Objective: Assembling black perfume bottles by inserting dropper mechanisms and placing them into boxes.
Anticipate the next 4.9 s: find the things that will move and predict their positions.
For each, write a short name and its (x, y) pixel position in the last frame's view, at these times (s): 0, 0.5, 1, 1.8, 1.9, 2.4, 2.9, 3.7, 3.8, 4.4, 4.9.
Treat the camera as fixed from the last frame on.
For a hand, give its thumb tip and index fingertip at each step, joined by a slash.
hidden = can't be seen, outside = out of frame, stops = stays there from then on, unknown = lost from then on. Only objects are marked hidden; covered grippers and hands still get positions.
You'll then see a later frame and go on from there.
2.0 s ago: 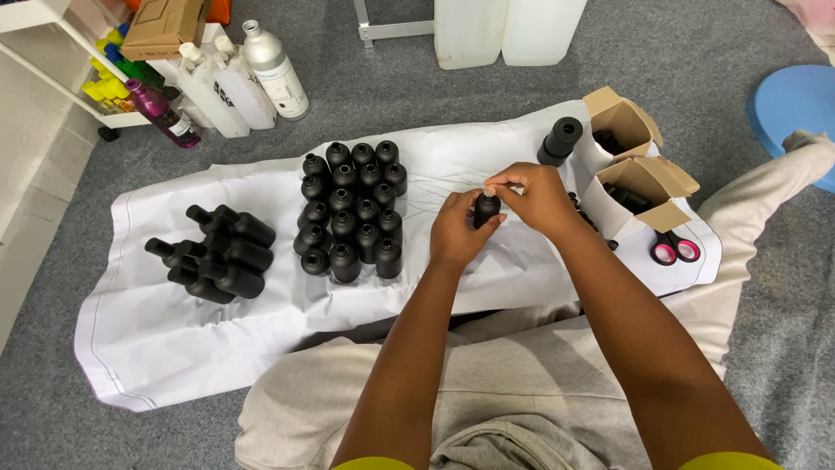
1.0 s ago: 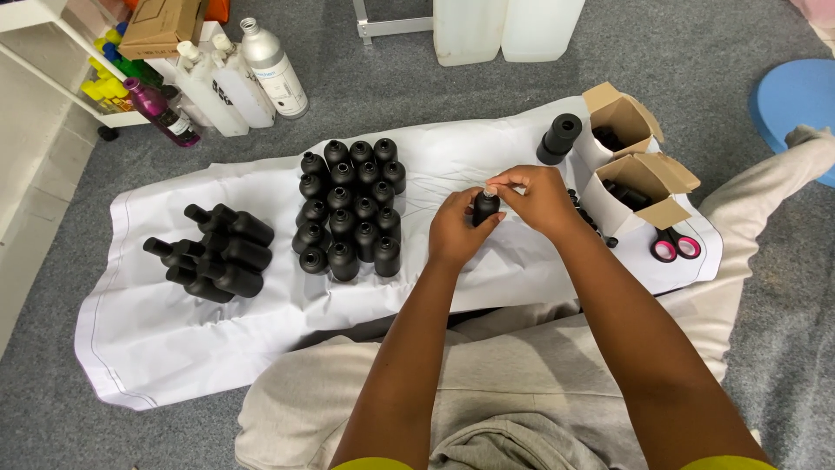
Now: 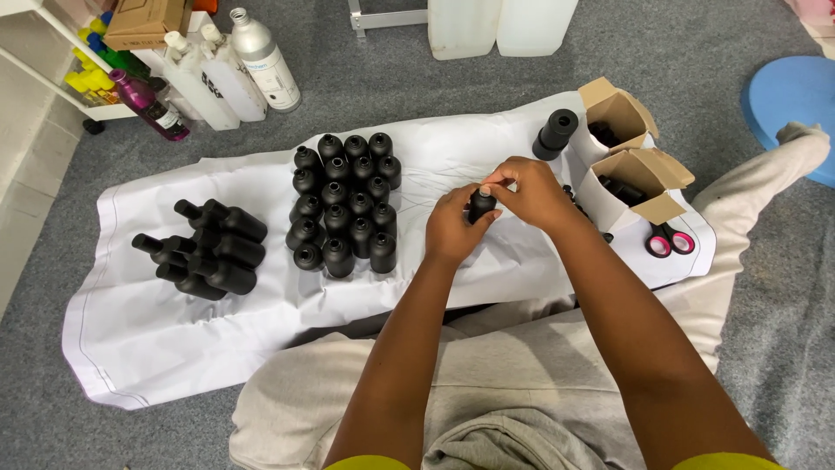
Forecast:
right hand: (492, 188)/(487, 186) (490, 190)/(491, 186) (488, 190)/(490, 189) (487, 191)/(491, 188) (491, 191)/(490, 187) (497, 184)/(489, 182) (495, 190)/(490, 190) (496, 188)/(493, 190) (493, 189)/(493, 190) (499, 190)/(495, 187) (608, 106)/(606, 103)

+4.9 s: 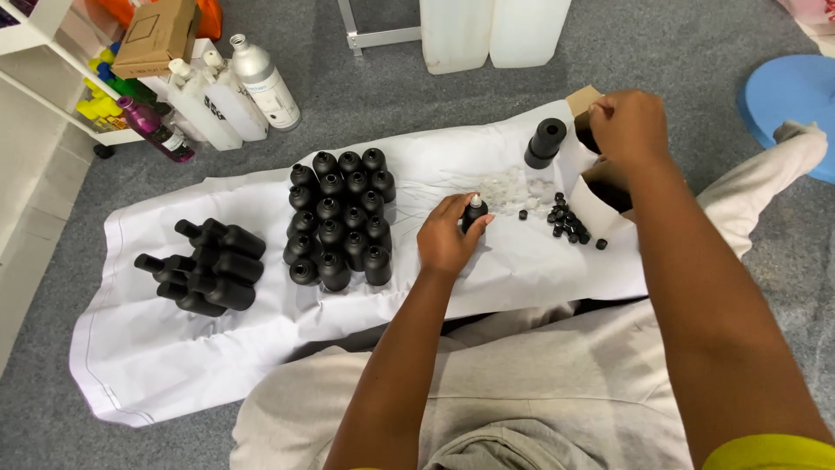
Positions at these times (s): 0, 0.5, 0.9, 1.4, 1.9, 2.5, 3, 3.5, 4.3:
small black collar ring: hidden hidden hidden (575, 117) (535, 136) (518, 138) (526, 139) (484, 184) (477, 201)
right hand: (598, 111)/(596, 109) (600, 136)/(587, 130) (598, 132)/(586, 131) (578, 124)/(588, 107) (535, 142)/(529, 124) (518, 147)/(526, 104) (539, 131)/(526, 129) (486, 196)/(481, 175) (482, 198)/(474, 191)

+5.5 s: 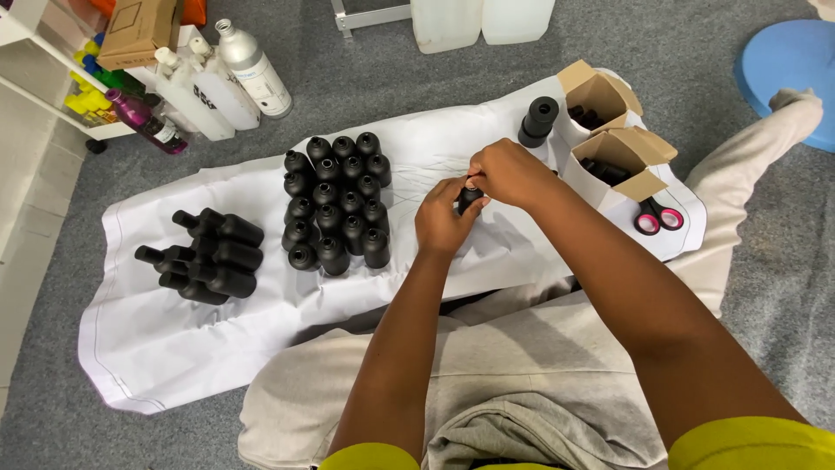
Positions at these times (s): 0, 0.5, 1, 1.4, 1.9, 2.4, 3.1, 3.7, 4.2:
black cylindrical pressing tool: (538, 121) (538, 121) (538, 121) (524, 126) (536, 116) (504, 138) (499, 142) (479, 148) (464, 154)
left hand: (486, 202)/(471, 177) (475, 192)/(467, 177) (469, 190)/(465, 179) (470, 191)/(461, 181) (470, 191)/(460, 180) (468, 191)/(459, 177) (482, 211)/(470, 185) (476, 208)/(471, 189) (473, 211)/(467, 200)
right hand: (479, 179)/(478, 184) (476, 180)/(475, 182) (479, 149)/(481, 144) (544, 125)/(526, 109) (563, 80)/(550, 84) (518, 101)/(524, 103) (506, 101)/(515, 100) (489, 110)/(495, 110) (468, 115)/(474, 119)

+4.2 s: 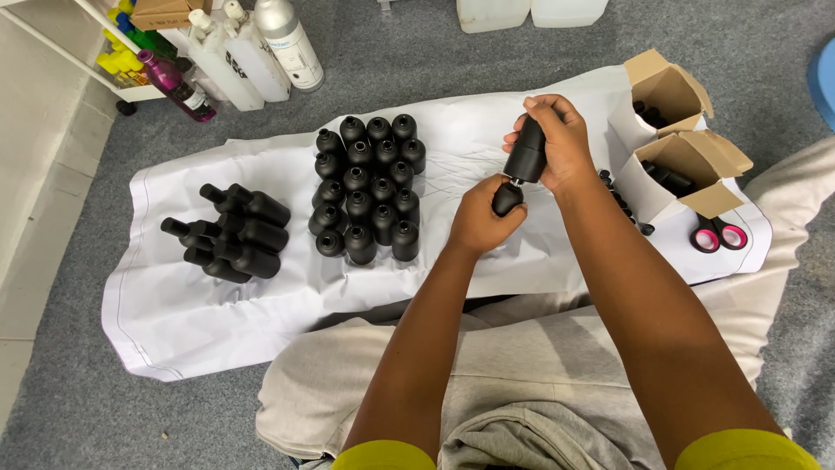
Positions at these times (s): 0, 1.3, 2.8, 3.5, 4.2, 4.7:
black perfume bottle: (506, 198) (521, 193) (519, 193) (525, 194) (531, 193) (523, 189)
small black collar ring: (514, 181) hidden hidden hidden (531, 168) (526, 166)
black cylindrical pressing tool: (530, 148) (536, 136) (529, 146) (538, 143) (592, 113) (573, 119)
left hand: (521, 208)/(516, 195) (539, 201)/(536, 197) (540, 203)/(531, 207) (541, 206)/(535, 204) (548, 194)/(539, 176) (550, 191)/(528, 176)
right hand: (530, 102)/(536, 106) (518, 115)/(531, 102) (515, 128)/(523, 119) (524, 122)/(538, 113) (591, 79)/(605, 72) (566, 85)/(584, 85)

